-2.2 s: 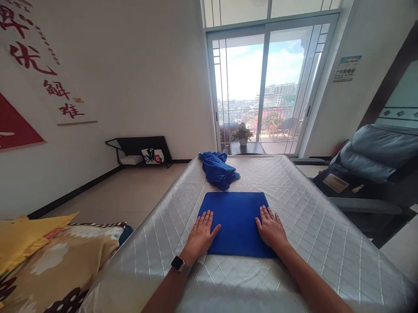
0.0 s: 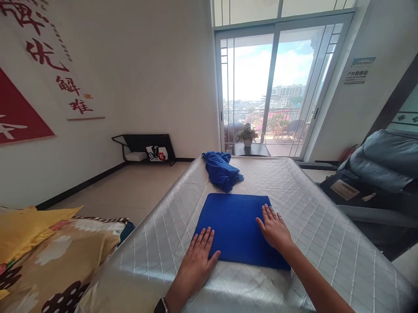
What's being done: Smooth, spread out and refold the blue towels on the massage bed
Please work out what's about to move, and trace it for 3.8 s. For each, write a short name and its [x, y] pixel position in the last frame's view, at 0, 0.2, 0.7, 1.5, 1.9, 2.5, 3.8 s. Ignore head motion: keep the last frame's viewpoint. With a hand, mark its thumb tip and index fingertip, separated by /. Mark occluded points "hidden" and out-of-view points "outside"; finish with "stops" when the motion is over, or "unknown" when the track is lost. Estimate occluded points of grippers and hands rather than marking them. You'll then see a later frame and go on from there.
left hand: [218, 253]/[215, 230] [219, 252]/[216, 230] [269, 229]/[266, 214] [215, 219]/[212, 210] [213, 213]/[210, 206] [251, 236]/[257, 222] [220, 201]/[213, 194]
right hand: [258, 220]/[263, 208] [259, 221]/[265, 210] [261, 222]/[263, 211] [261, 221]/[265, 210] [262, 205]/[263, 197] stops

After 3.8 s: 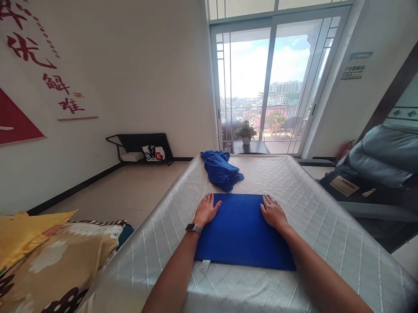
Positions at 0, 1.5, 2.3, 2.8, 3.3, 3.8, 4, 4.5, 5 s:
left hand: [220, 203]/[212, 195] [220, 215]/[211, 204] [223, 214]/[214, 203] [267, 242]/[261, 223] [221, 247]/[212, 224] [234, 246]/[225, 226] [274, 261]/[270, 235] [234, 243]/[228, 224] unknown
right hand: [261, 205]/[263, 197] [262, 217]/[264, 206] [263, 238]/[267, 222] [267, 238]/[267, 223] [266, 237]/[267, 223] [269, 254]/[272, 236] stops

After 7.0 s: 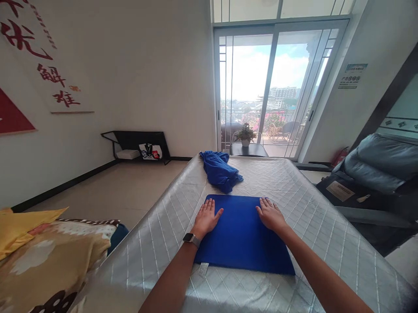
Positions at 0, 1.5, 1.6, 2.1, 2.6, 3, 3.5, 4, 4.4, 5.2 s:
left hand: [222, 210]/[213, 201] [218, 201]/[211, 195] [217, 201]/[210, 195] [218, 200]/[210, 195] [224, 203]/[216, 195] [269, 218]/[262, 207] [223, 211]/[214, 202] [221, 211]/[212, 202] [218, 208]/[209, 200] [237, 221]/[229, 209]

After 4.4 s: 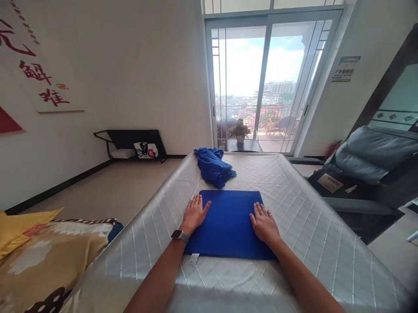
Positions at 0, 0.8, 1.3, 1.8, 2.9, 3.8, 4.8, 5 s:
left hand: [210, 203]/[202, 196] [228, 214]/[221, 203] [216, 216]/[209, 205] [214, 216]/[208, 205] [210, 248]/[204, 226] [211, 248]/[205, 227] [228, 223]/[224, 209] [216, 225]/[211, 210]
right hand: [251, 215]/[255, 205] [252, 215]/[255, 204] [253, 214]/[255, 204] [257, 236]/[260, 221] unknown

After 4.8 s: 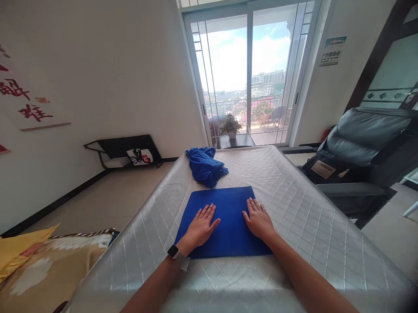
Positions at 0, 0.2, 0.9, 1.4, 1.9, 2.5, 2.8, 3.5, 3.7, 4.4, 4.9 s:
left hand: [220, 221]/[216, 208] [208, 225]/[203, 211] [207, 226]/[204, 211] [211, 216]/[204, 205] [238, 201]/[235, 192] [210, 200]/[203, 192] [209, 200]/[202, 192] [246, 196]/[242, 188] [248, 195]/[244, 188] [205, 197]/[199, 191] [206, 197]/[200, 190]
right hand: [244, 211]/[248, 200] [244, 211]/[249, 200] [241, 202]/[245, 193] [241, 202]/[245, 192] [242, 202]/[245, 193] [240, 200]/[244, 190] [240, 194]/[245, 186] [243, 196]/[245, 187] [244, 197]/[244, 187] [243, 194]/[245, 186] [242, 198]/[245, 189]

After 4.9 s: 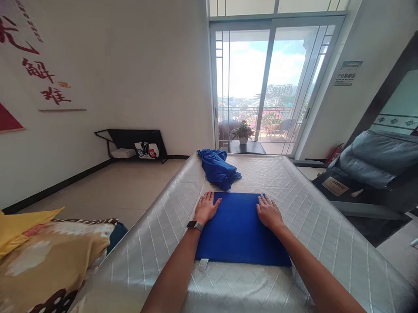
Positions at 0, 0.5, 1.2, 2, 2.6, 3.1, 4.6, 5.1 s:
left hand: [221, 199]/[214, 192] [249, 208]/[244, 197] [221, 213]/[212, 202] [227, 215]/[218, 202] [249, 234]/[243, 217] [222, 238]/[216, 219] [217, 252]/[208, 230] [219, 251]/[209, 229]
right hand: [258, 205]/[259, 197] [257, 209]/[260, 200] [258, 209]/[260, 200] [259, 225]/[262, 212] [261, 225]/[262, 213] [263, 227]/[264, 214] [266, 251]/[268, 233] [267, 246]/[267, 231]

